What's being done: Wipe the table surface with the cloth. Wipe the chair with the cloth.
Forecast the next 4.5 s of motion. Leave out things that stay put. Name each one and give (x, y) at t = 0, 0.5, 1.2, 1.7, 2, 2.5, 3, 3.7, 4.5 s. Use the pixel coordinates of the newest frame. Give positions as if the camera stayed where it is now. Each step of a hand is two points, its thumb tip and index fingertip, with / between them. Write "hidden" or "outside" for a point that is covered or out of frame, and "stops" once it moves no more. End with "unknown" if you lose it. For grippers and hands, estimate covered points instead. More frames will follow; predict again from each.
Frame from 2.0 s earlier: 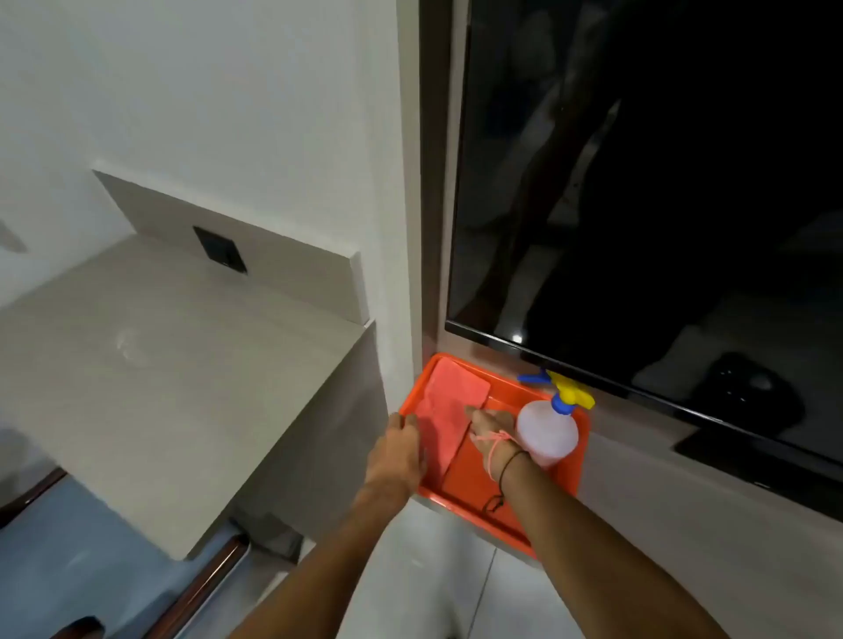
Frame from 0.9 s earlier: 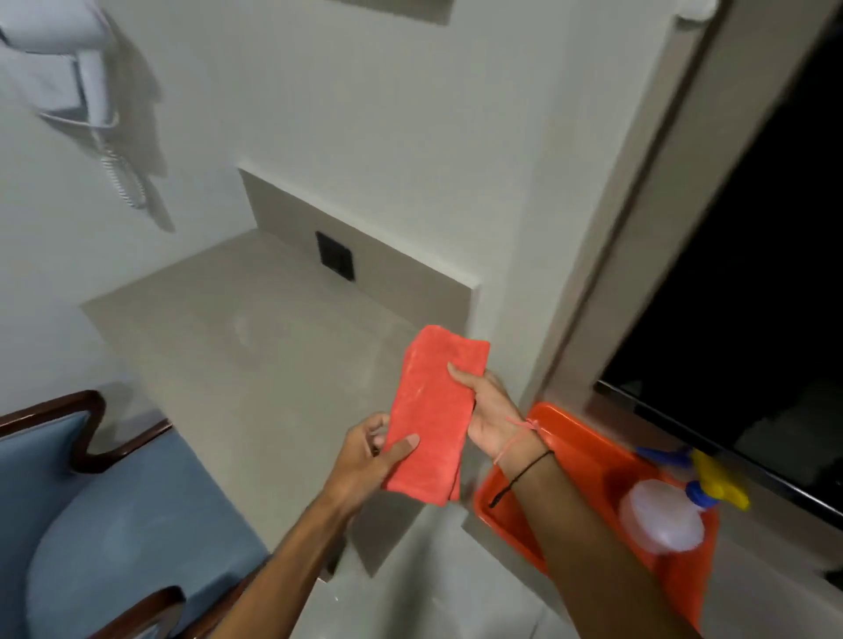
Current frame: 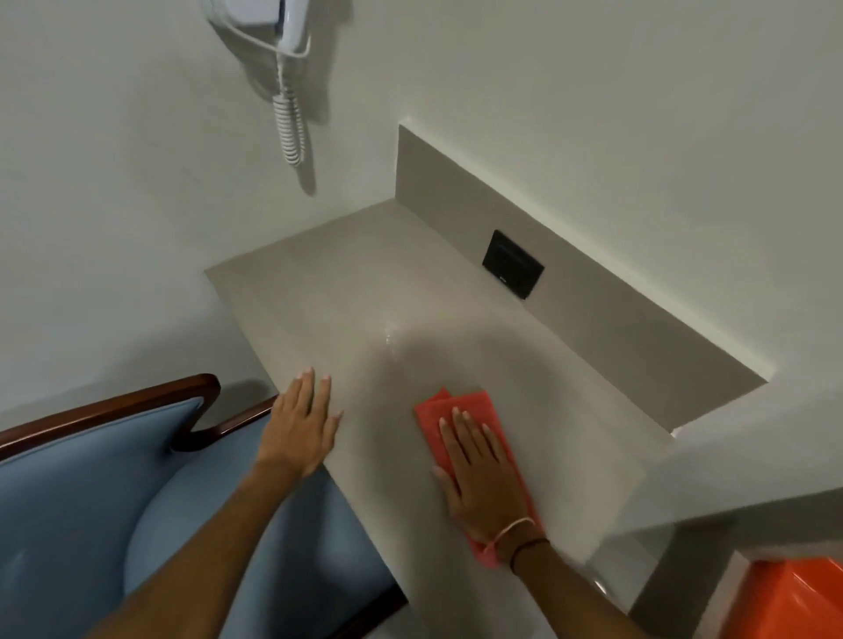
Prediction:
red folded cloth: (474, 468) (401, 331) (372, 377) (391, 352) (480, 479) (472, 536) (435, 498) (213, 506) (241, 548)
left hand: (346, 404)/(325, 378) (314, 336)/(307, 313) (309, 331)/(309, 307) (310, 332)/(310, 307) (336, 369)/(335, 341) (357, 395)/(354, 363) (329, 394)/(328, 362) (144, 541)/(132, 515) (177, 566)/(165, 539)
right hand: (439, 467)/(448, 421) (370, 323)/(378, 295) (344, 378)/(346, 341) (364, 346)/(371, 315) (456, 479)/(455, 431) (447, 539)/(439, 483) (410, 504)/(399, 451) (214, 497)/(178, 469) (224, 565)/(211, 531)

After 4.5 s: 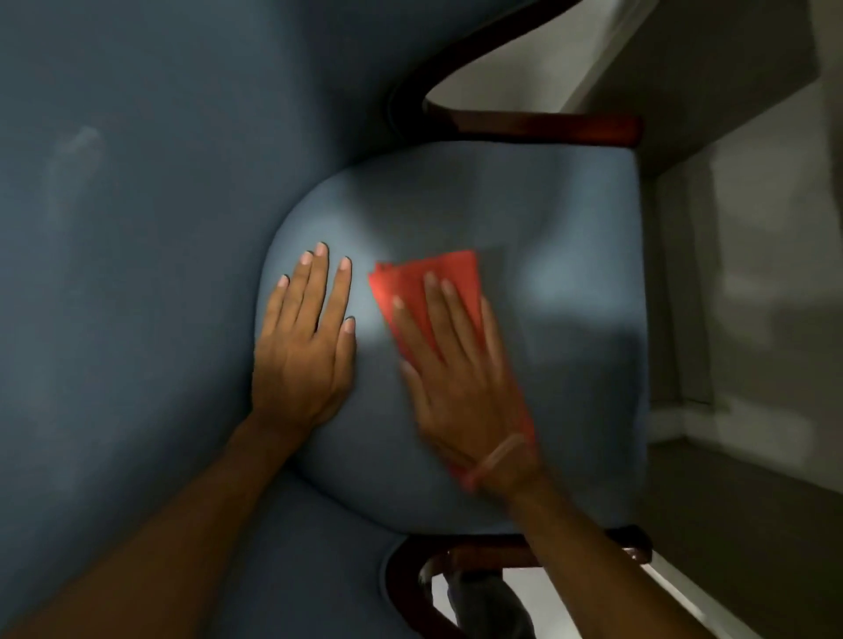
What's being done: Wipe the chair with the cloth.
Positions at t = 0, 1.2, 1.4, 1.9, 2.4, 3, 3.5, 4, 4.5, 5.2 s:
red folded cloth: (449, 356) (399, 304) (409, 322) (350, 291) (438, 482) (310, 287) (403, 413) (402, 393) (89, 158) (32, 216)
left hand: (343, 316)/(336, 262) (456, 264)/(432, 209) (461, 293)/(448, 238) (397, 267)/(386, 214) (474, 511)/(513, 501) (324, 253)/(320, 206) (366, 386)/(328, 339) unknown
right hand: (412, 361)/(412, 298) (512, 251)/(537, 193) (511, 248)/(538, 191) (515, 247)/(541, 190) (514, 246)/(541, 189) (516, 245)/(540, 188) (477, 257)/(497, 225) (489, 240)/(352, 213) (79, 20)/(213, 75) (33, 26)/(154, 111)

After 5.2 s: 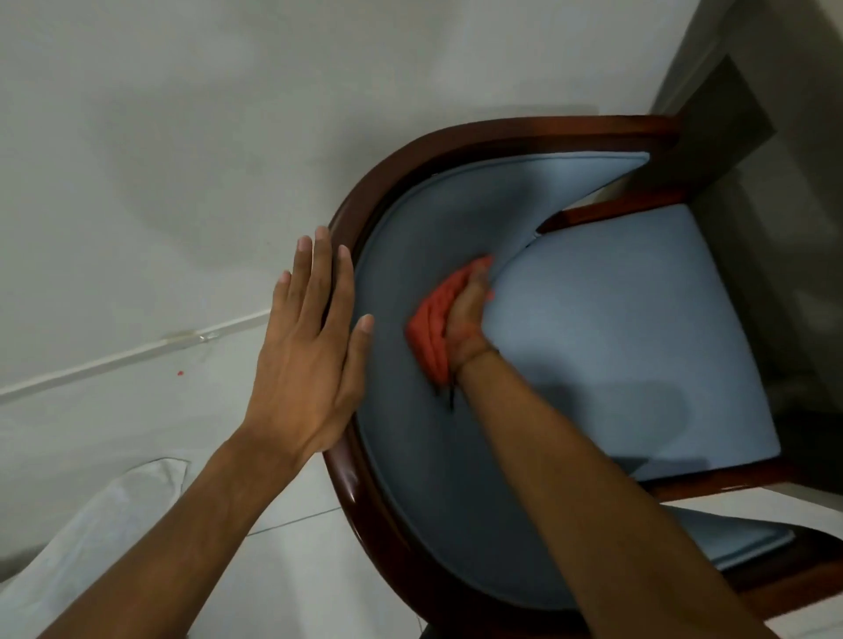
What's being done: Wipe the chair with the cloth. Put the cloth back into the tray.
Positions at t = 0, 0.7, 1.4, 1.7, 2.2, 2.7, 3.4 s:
red folded cloth: (444, 320) (520, 511) (434, 344) (462, 467) outside hidden outside
left hand: (361, 317)/(338, 248) (359, 315)/(338, 248) (363, 318)/(343, 247) (365, 322)/(343, 251) outside unknown
right hand: (492, 252)/(465, 263) (484, 442)/(484, 407) (440, 320)/(456, 319) (451, 403)/(446, 375) unknown

